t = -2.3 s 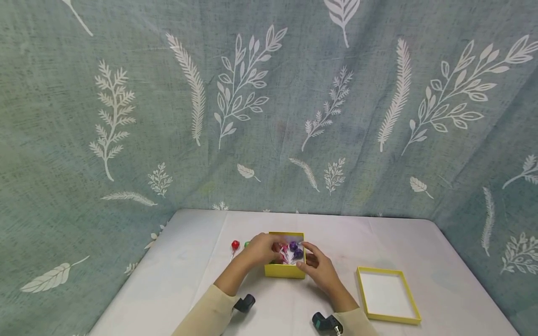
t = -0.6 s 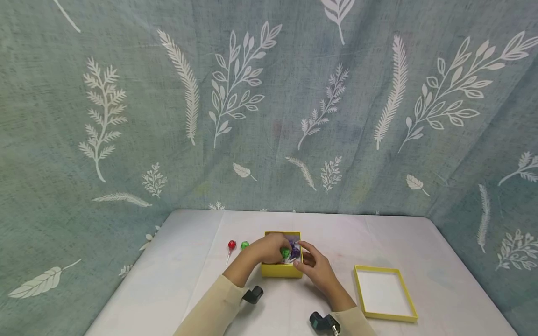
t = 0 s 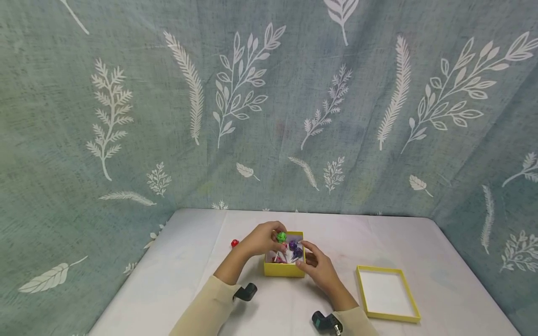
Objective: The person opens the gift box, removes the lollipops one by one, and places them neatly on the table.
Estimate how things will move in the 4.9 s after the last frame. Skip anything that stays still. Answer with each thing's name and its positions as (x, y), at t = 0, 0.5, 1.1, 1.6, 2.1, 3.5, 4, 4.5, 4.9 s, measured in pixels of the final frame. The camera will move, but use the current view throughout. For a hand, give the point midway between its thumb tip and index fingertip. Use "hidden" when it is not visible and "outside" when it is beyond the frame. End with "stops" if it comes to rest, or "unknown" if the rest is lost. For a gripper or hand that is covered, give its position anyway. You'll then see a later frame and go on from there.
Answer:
green lollipop: (281, 238) (267, 232) (241, 235) (229, 237) (223, 240) (222, 243) stops
left hand: (276, 240) (261, 231) (236, 235) (223, 235) (217, 239) (213, 240) (226, 233) (246, 229) (263, 231)

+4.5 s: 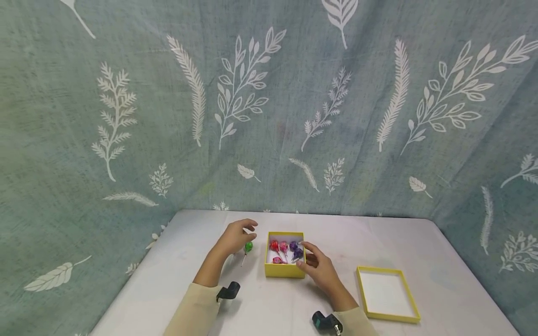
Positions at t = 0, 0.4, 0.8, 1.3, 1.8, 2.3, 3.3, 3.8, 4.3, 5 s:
left hand: (247, 229) (264, 231) (272, 235) (280, 240) (288, 246) (285, 250) (287, 245) (287, 252) (287, 248) (286, 240)

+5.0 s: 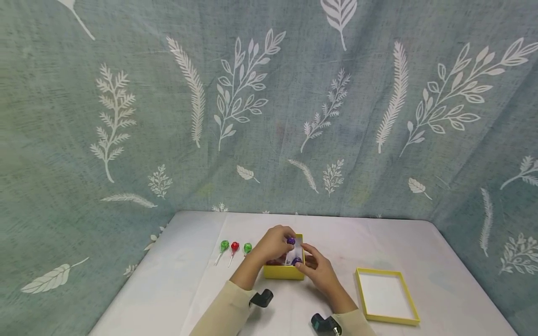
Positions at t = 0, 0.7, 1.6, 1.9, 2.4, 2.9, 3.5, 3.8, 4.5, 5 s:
purple lollipop: (291, 242) (278, 238) (245, 238) (237, 237) (226, 238) (217, 237) (212, 242) stops
left hand: (285, 241) (273, 238) (240, 237) (230, 236) (219, 236) (211, 236) (205, 241) (205, 241) (204, 240) (208, 233)

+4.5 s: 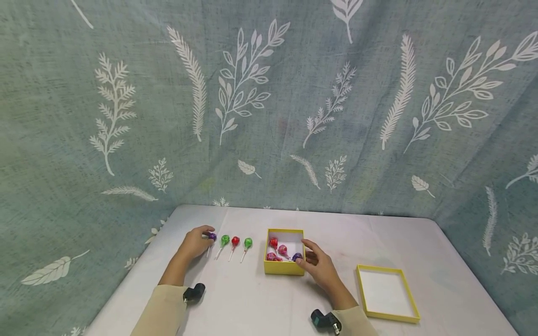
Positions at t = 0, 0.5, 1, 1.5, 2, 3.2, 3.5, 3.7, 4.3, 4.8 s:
pink lollipop: (282, 250) (282, 250) (282, 250) (282, 250) (282, 250) hidden hidden hidden hidden (293, 247)
left hand: (205, 235) (209, 228) (227, 228) (247, 231) (265, 236) (285, 252) (285, 248) (284, 248) (285, 248) (289, 250)

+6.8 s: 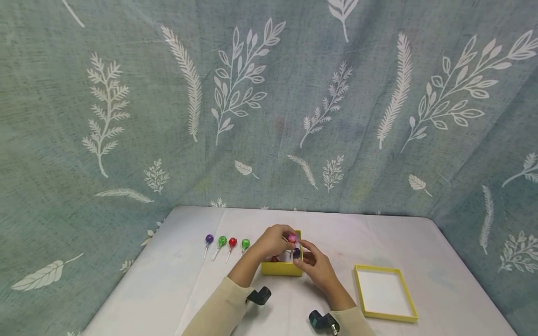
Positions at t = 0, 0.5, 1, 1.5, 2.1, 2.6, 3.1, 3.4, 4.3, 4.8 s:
pink lollipop: (292, 239) (287, 234) (285, 231) (280, 231) (262, 230) (238, 229) (219, 229) (212, 231) (198, 235) (198, 238)
left hand: (286, 240) (280, 232) (278, 230) (273, 229) (257, 230) (233, 228) (212, 228) (205, 229) (191, 233) (190, 236)

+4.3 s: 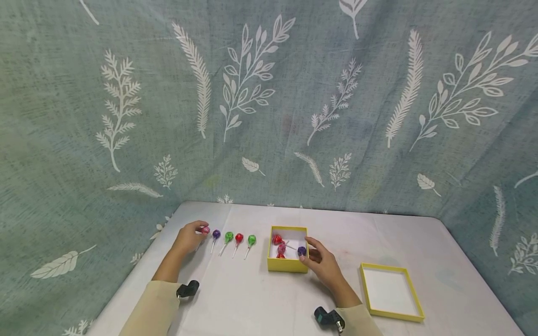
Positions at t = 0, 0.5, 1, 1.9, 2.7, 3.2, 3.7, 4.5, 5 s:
left hand: (199, 229) (197, 231) (197, 231) (207, 220) (244, 222) (256, 224) (267, 231) (279, 240) (279, 243)

